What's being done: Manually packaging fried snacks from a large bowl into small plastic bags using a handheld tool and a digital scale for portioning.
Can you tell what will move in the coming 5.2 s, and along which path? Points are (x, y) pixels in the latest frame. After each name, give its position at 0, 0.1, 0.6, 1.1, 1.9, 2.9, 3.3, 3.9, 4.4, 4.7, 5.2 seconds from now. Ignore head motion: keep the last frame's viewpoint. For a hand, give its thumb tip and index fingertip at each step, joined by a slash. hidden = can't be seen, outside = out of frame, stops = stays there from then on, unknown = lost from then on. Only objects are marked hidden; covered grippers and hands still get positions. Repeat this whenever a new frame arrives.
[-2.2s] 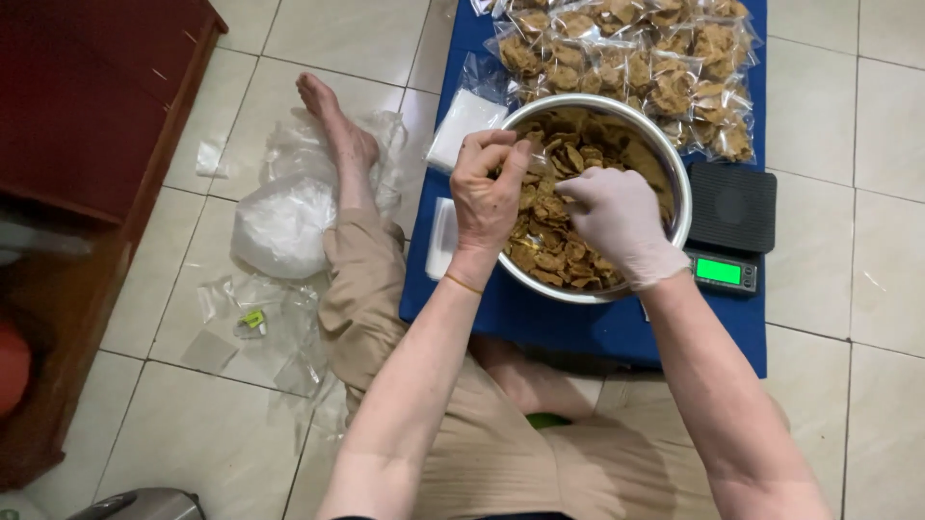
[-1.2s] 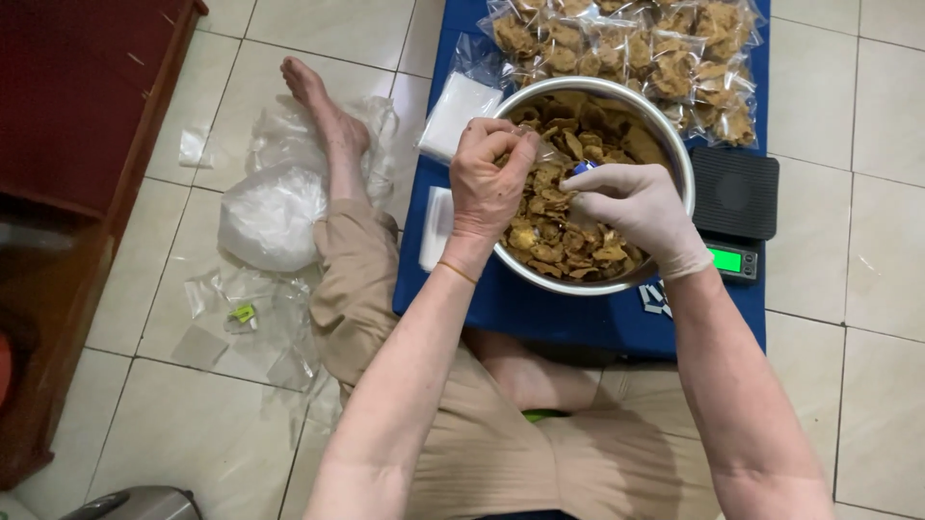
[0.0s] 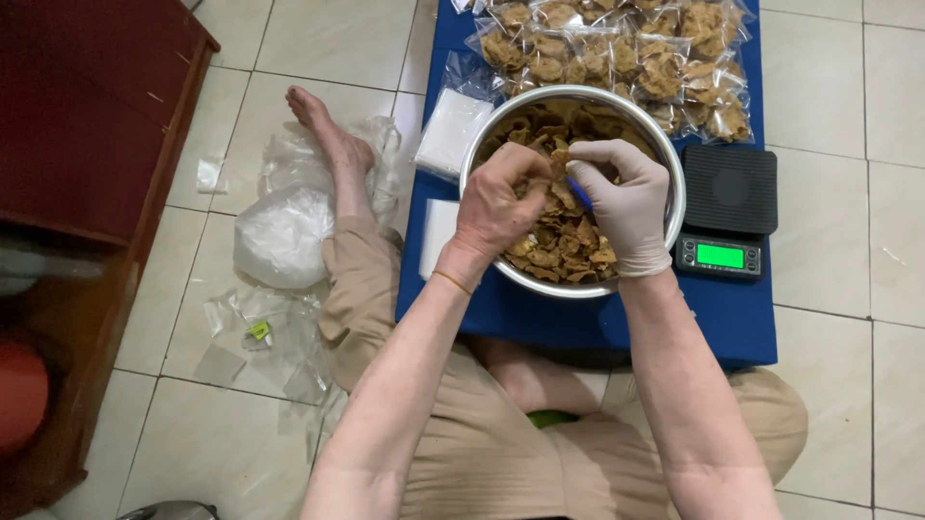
small clear plastic snack bag: (551, 173) (551, 172) (554, 160) (514, 144) (538, 160) (562, 168) (557, 173) (529, 152) (548, 169) (555, 179) (554, 177)
golden fried snack piece: hidden hidden hidden hidden hidden hidden hidden hidden (617, 140) (584, 166) (564, 171)
left hand: (542, 186)/(552, 179) (547, 184)/(554, 152) (559, 181)/(555, 171) (523, 150)/(506, 121) (547, 173)/(530, 140) (575, 198)/(567, 179) (567, 189)/(565, 173) (538, 167)/(528, 146) (555, 191)/(555, 171) (560, 198)/(557, 177) (562, 193)/(555, 168)
right hand: (568, 169)/(569, 153) (565, 172)/(566, 153) (580, 168)/(580, 148) (540, 227)/(515, 233) (588, 189)/(568, 148) (575, 176)/(579, 151) (581, 169)/(583, 155) (560, 183)/(558, 173) (633, 143)/(644, 115) (592, 163)/(602, 133) (568, 182)/(569, 159)

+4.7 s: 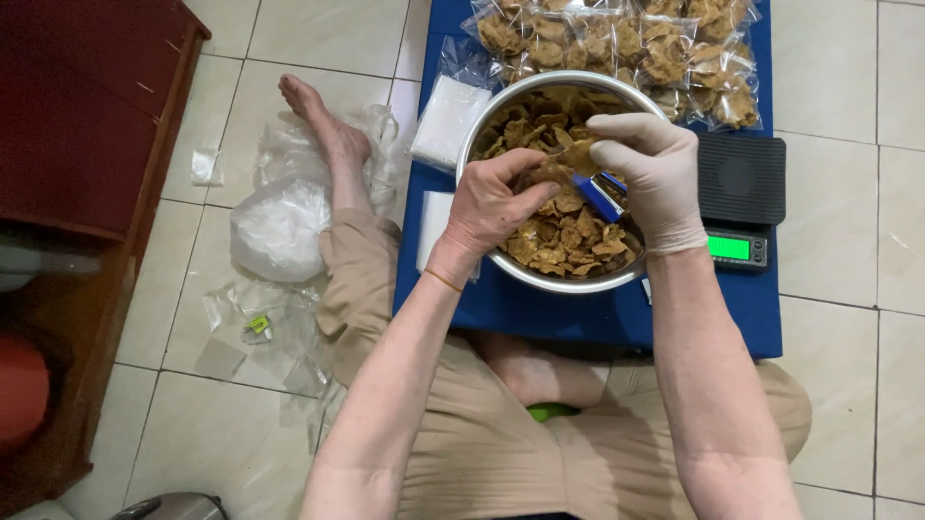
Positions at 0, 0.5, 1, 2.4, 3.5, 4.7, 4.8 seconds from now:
small clear plastic snack bag: (551, 169) (549, 167) (553, 163) (512, 145) (556, 167) (543, 176) (540, 174)
golden fried snack piece: (581, 155) (559, 161) hidden hidden hidden hidden hidden
left hand: (556, 189)/(552, 167) (558, 184)/(551, 158) (568, 192)/(559, 179) (531, 158)/(516, 136) (562, 201)/(551, 173) (565, 200)/(561, 159) (565, 199)/(559, 152)
right hand: (588, 152)/(598, 120) (564, 173)/(564, 148) (566, 164)/(561, 147) (535, 228)/(524, 215) (590, 154)/(591, 137) (556, 179)/(558, 162) (552, 181)/(557, 162)

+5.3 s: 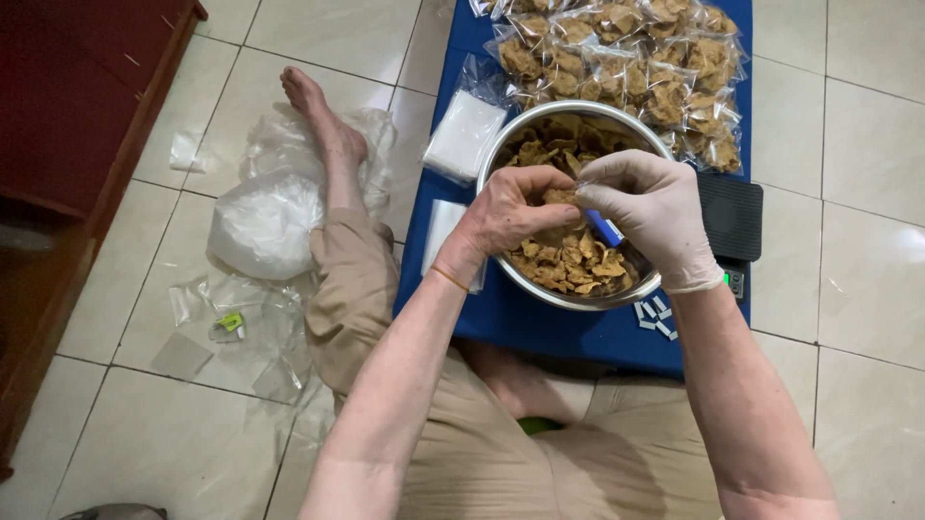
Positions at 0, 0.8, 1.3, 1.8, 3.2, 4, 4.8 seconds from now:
small clear plastic snack bag: (564, 195) (545, 169) (538, 168) (537, 168) (577, 201) (566, 207) (565, 204)
left hand: (579, 212)/(582, 191) (555, 187)/(545, 157) (542, 184)/(530, 154) (544, 184)/(531, 154) (576, 225)/(576, 190) (581, 234)/(569, 205) (581, 236)/(583, 188)
right hand: (573, 194)/(588, 173) (526, 256)/(541, 250) (528, 249)/(541, 249) (544, 232)/(553, 231) (620, 177)/(625, 177) (636, 151)/(615, 103) (600, 168)/(581, 120)

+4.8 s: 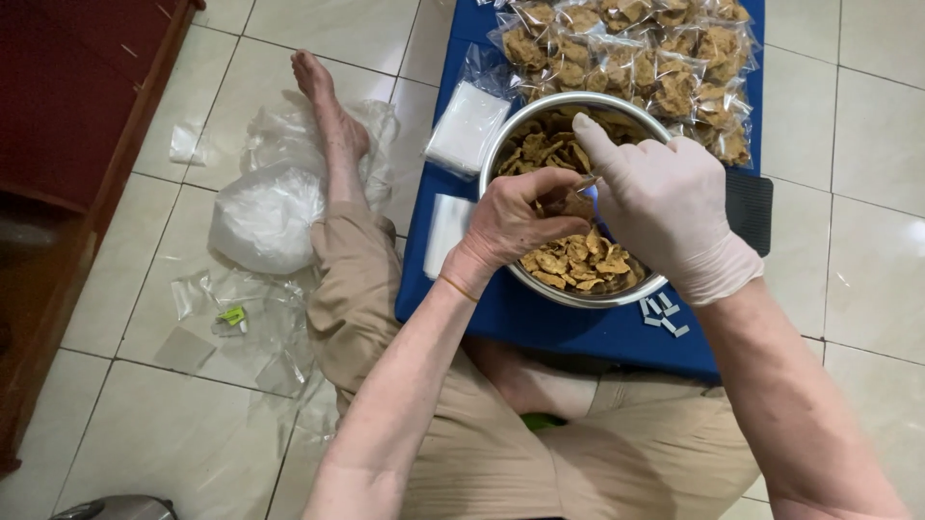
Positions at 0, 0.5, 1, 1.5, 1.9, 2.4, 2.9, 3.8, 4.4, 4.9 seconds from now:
small clear plastic snack bag: (572, 201) (563, 197) (564, 201) (566, 222) (604, 213) (748, 192) (728, 207) (799, 206) (799, 206) (740, 205)
left hand: (587, 232)/(589, 183) (584, 224)/(582, 175) (587, 216)/(584, 173) (580, 197)/(583, 199) (589, 220)/(584, 182) (577, 212)/(581, 188) (583, 211)/(580, 192) (581, 206)/(577, 190) (585, 208)/(585, 195) (583, 215)/(588, 196)
right hand: (608, 163)/(589, 113) (601, 207)/(601, 119) (588, 210)/(592, 190) (582, 214)/(587, 181) (649, 216)/(636, 204) (795, 200)/(802, 189) (787, 206)/(799, 197) (559, 249)/(572, 255) (650, 235)/(646, 223) (807, 200)/(802, 229)

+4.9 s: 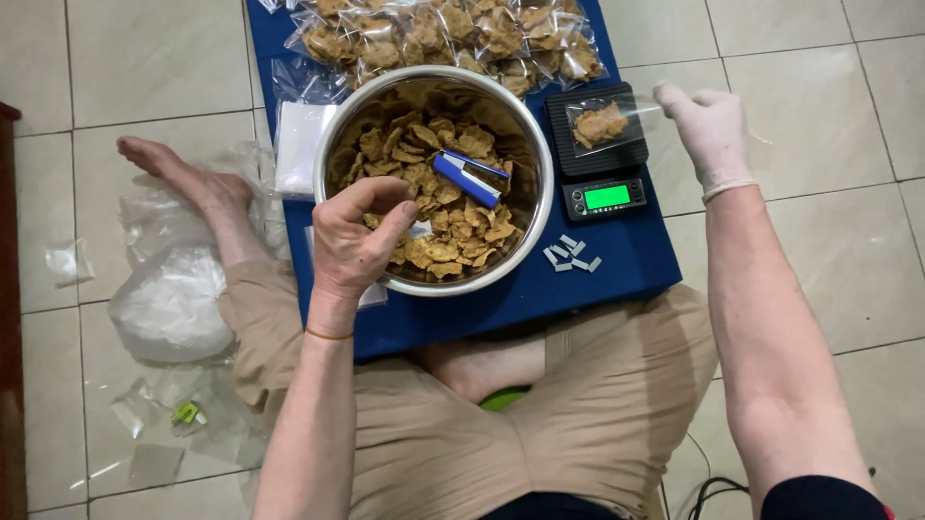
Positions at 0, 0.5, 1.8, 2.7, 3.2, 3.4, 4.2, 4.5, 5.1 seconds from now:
small clear plastic snack bag: (604, 123) (596, 110) (315, 166) (324, 171) (328, 177) (354, 184) (370, 196) (341, 175) (341, 181)
left hand: (411, 210)/(408, 190) (406, 211)/(402, 186) (348, 200)/(307, 156) (356, 200)/(313, 156) (360, 197)/(317, 156) (386, 211)/(350, 165) (390, 220)/(375, 178) (371, 194)/(347, 160) (370, 199)/(344, 164)
right hand: (663, 94)/(672, 124) (624, 107)/(624, 104) (435, 233)/(428, 234) (418, 238)/(425, 241) (417, 225)/(418, 218) (417, 157)/(419, 149) (410, 143)/(369, 115) (424, 205)/(414, 196) (417, 225)/(439, 211)

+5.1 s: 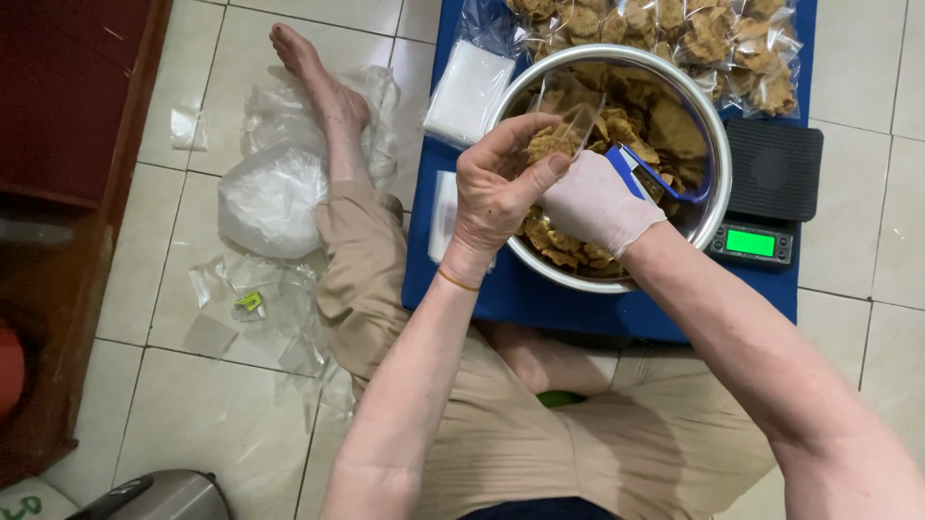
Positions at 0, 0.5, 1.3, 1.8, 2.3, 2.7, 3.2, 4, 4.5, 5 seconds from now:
small clear plastic snack bag: (559, 133) (565, 134) (577, 147) (575, 148) (572, 179) (581, 185) (853, 116) (768, 155) (803, 167) (803, 167)
left hand: (575, 160)/(560, 117) (578, 163)/(565, 121) (583, 181)/(581, 127) (585, 185)/(584, 126) (578, 151)/(567, 149) (594, 162)/(586, 155) (568, 159)/(567, 114) (570, 153)/(567, 121) (575, 149)/(573, 116) (582, 152)/(582, 120)
right hand: (548, 199)/(575, 193) (552, 197)/(578, 191) (596, 109)/(591, 87) (602, 158)/(605, 104) (603, 167)/(610, 153) (607, 174)/(602, 137) (909, 115)/(912, 102) (847, 158)/(862, 137) (888, 152)/(912, 121) (603, 231)/(605, 210)

